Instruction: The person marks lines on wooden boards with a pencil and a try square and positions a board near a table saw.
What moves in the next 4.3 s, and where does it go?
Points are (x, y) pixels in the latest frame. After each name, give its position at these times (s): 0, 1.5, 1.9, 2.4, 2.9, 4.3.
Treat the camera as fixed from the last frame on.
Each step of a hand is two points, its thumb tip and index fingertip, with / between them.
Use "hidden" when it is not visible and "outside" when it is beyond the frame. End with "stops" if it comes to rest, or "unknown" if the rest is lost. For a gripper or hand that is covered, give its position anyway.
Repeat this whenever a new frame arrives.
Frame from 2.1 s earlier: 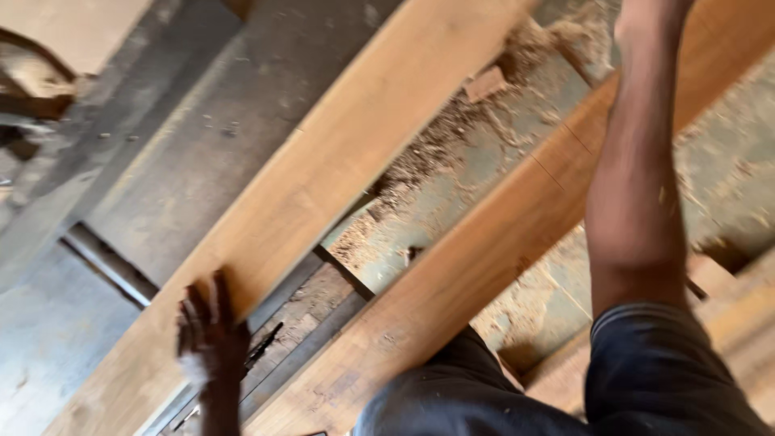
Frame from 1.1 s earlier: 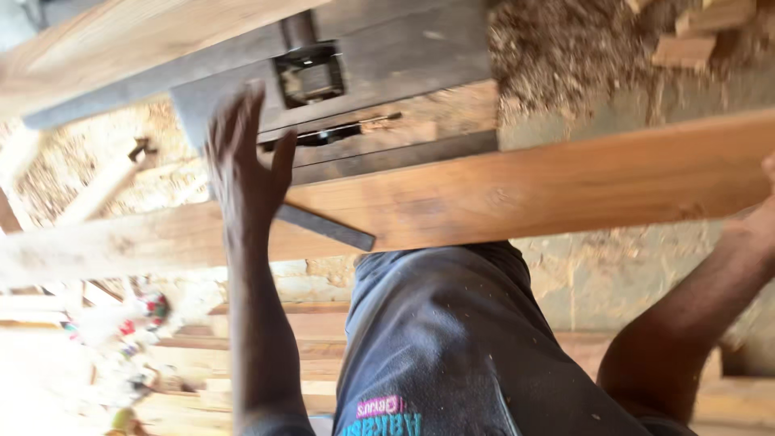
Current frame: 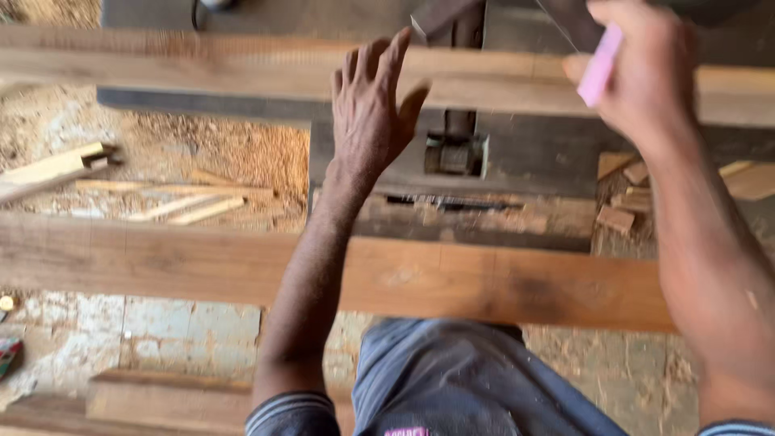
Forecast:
long light wooden board: (387, 73) (503, 185) (559, 270) (436, 282) (399, 274) (428, 211)
dark metal try square: (442, 15) (442, 15) (442, 15) (424, 28) (410, 38) outside
pink pencil: (599, 65) hidden outside (718, 311) (712, 351) outside
left hand: (424, 96)/(401, 35) (380, 129)/(385, 62) (386, 185)/(385, 115) (346, 332)/(353, 255) (349, 74)/(334, 68) outside

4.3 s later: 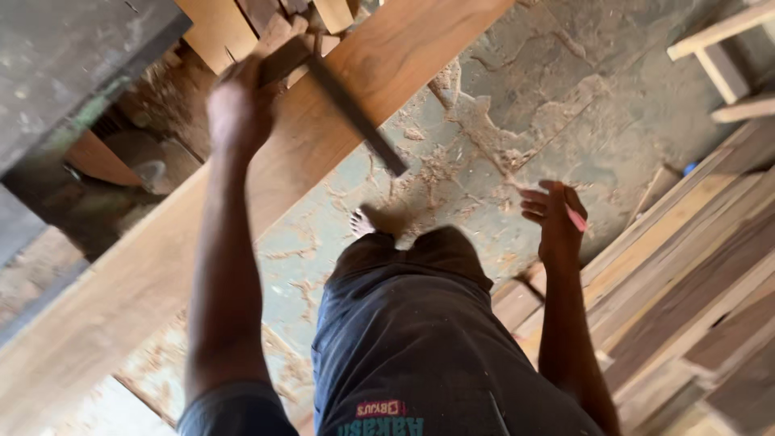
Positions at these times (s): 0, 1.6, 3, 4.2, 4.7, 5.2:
dark metal try square: (333, 91) hidden outside hidden hidden (453, 15)
pink pencil: (572, 214) hidden outside outside outside outside

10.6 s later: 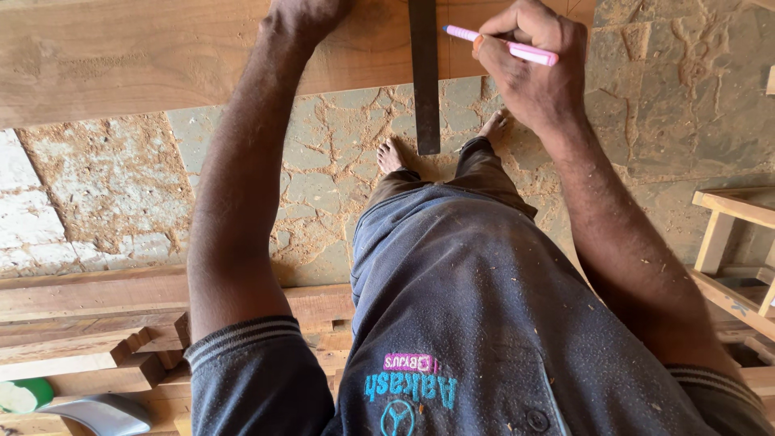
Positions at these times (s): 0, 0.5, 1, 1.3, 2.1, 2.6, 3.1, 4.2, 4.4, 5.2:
dark metal try square: hidden hidden hidden (415, 21) outside outside outside outside outside outside
pink pencil: (503, 45) (481, 104) (496, 120) outside outside outside outside outside outside outside
right hand: (492, 35)/(493, 42) (462, 86)/(473, 94) (484, 90)/(491, 100) outside outside outside outside outside outside outside

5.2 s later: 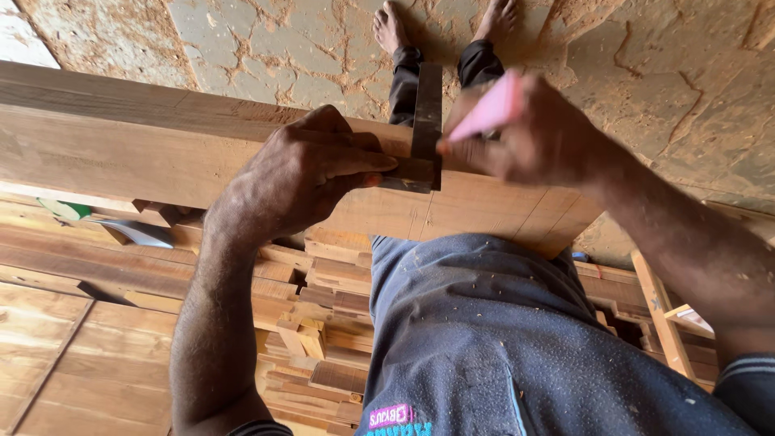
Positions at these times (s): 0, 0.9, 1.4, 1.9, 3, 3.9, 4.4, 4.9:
dark metal try square: (426, 138) (547, 156) (541, 159) (542, 159) (172, 252) (39, 246) outside outside
pink pencil: (484, 111) (628, 99) (596, 92) (603, 82) hidden (15, 182) outside (6, 246)
left hand: (378, 185)/(387, 165) (500, 207)/(514, 188) (490, 207)/(502, 185) (492, 205)/(503, 184) (208, 258)/(204, 242) (16, 222)/(19, 198) outside outside
right hand: (447, 151)/(454, 145) (589, 143)/(587, 150) (560, 137)/(560, 145) (555, 138)/(552, 141) (413, 114)/(411, 78) (18, 192)/(5, 187) outside outside

